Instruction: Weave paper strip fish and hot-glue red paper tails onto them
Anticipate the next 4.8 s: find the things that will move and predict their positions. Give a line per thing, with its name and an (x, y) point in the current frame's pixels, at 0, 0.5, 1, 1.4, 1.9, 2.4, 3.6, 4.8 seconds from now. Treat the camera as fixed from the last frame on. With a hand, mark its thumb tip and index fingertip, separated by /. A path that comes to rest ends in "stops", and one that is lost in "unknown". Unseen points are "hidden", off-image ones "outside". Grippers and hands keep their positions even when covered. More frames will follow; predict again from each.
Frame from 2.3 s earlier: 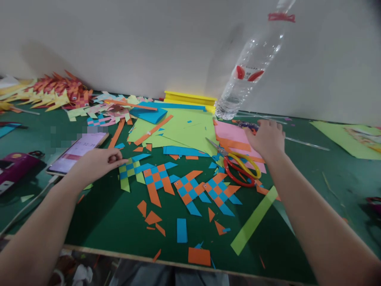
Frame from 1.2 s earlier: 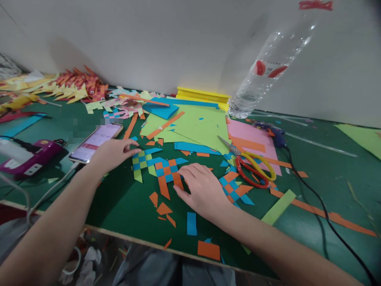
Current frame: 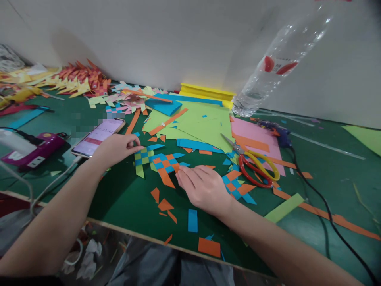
left hand: (143, 147)/(136, 147) (143, 147)/(137, 148) (143, 147)/(137, 148) (143, 148)/(137, 148) (143, 148)/(137, 148) (142, 146)/(136, 147) (146, 155)/(155, 162) (145, 154)/(155, 163)
right hand: (180, 176)/(182, 178) (175, 179)/(176, 174) (153, 195)/(156, 170) (153, 192)/(157, 168) (153, 192)/(156, 167) (154, 190)/(157, 169) (155, 189)/(157, 171) (156, 187)/(161, 175)

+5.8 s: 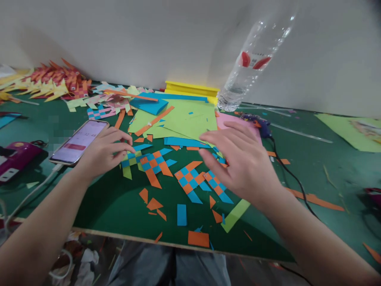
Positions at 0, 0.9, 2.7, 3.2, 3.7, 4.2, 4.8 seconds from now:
dark blue hot glue gun: (259, 123) (259, 123) (264, 121) (259, 114) (204, 136) (195, 142) (193, 143)
left hand: (126, 148)/(133, 153) (153, 153)/(158, 152) (143, 144)/(137, 159) (147, 147)/(139, 163) (153, 153)/(147, 166) (156, 156)/(148, 168) (156, 154)/(140, 167)
right hand: (203, 152)/(198, 144) (267, 138)/(263, 140) (260, 124)/(264, 119) (251, 127)/(266, 123) (209, 151)/(217, 135) (202, 156)/(208, 140) (202, 156)/(205, 142)

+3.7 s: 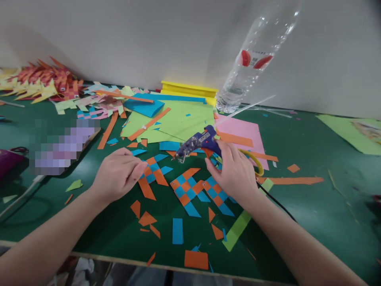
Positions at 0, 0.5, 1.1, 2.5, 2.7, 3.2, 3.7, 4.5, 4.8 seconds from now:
dark blue hot glue gun: (201, 141) (190, 148) (187, 150) (186, 151) (187, 150) (187, 150) (188, 150) (194, 146) (204, 138)
left hand: (144, 162)/(138, 176) (147, 165)/(140, 178) (148, 163)/(131, 178) (148, 164)/(130, 178) (148, 165)/(131, 179) (149, 166)/(132, 179) stops
right hand: (207, 158)/(215, 140) (199, 163)/(205, 146) (199, 163)/(203, 148) (201, 165)/(200, 147) (202, 164)/(201, 148) (202, 164)/(201, 147) (201, 163)/(202, 147) (202, 163)/(207, 143) (209, 157)/(218, 137)

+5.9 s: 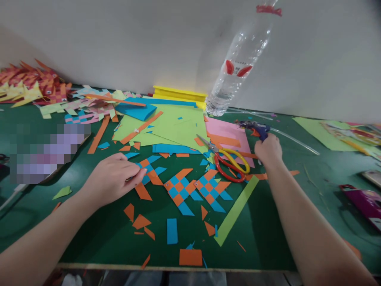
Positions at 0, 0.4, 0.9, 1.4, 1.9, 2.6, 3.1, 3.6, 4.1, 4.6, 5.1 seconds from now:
dark blue hot glue gun: (257, 128) (248, 123) (244, 123) stops
orange and blue woven paper fish: (179, 189) (179, 189) (179, 189) (179, 189) (179, 189) (176, 188) (176, 188) (176, 188) (176, 187) (172, 179) (170, 178)
right hand: (257, 136)/(261, 133) (246, 124)/(251, 119) (238, 124)/(245, 116) (185, 201)/(189, 188) (185, 197)/(186, 183) (183, 194)/(185, 184) (186, 192)/(184, 183) (186, 192)/(185, 184) (191, 181)/(187, 176) (185, 174)/(185, 166) (183, 173)/(180, 167)

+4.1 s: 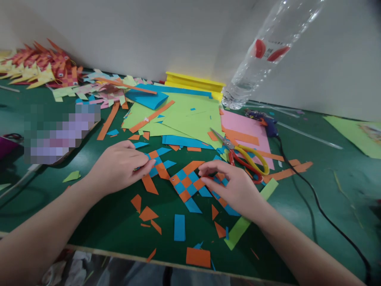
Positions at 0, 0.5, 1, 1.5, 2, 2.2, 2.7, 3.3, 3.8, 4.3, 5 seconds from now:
orange and blue woven paper fish: (186, 183) (181, 174) (179, 172) (177, 172) stops
left hand: (153, 161)/(134, 173) (153, 161)/(136, 173) (155, 162)/(137, 173) (155, 162)/(138, 173) (155, 165)/(146, 170) (157, 168)/(148, 173) (159, 168)/(142, 177) (158, 169)/(142, 177) (158, 169)/(145, 177) (156, 170)/(165, 169) (156, 173)/(165, 172)
right hand: (204, 178)/(200, 173) (198, 171)/(198, 162) (194, 169)/(192, 162) (191, 170)/(188, 164) (179, 199)/(175, 171) (185, 199)/(180, 174) (185, 201)/(180, 176) (185, 203)/(179, 177) (181, 206)/(174, 184) (176, 214)/(170, 184) (179, 209)/(172, 184)

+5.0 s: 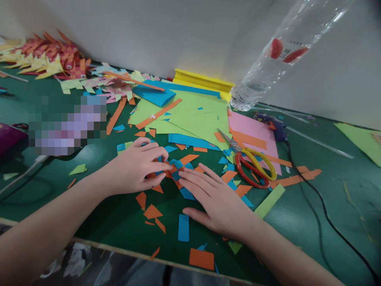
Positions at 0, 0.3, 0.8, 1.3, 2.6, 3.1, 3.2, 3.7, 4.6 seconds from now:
dark blue hot glue gun: (276, 126) (276, 126) (276, 126) (276, 126) (276, 126) (273, 122) (273, 122) (294, 117) (234, 146)
right hand: (184, 210)/(178, 184) (185, 207)/(180, 183) (187, 205)/(182, 185) (203, 191)/(198, 177) (291, 138)/(297, 134) (264, 127)/(286, 129) (264, 127)/(284, 129) (283, 126)/(297, 124) (241, 165)/(246, 145)

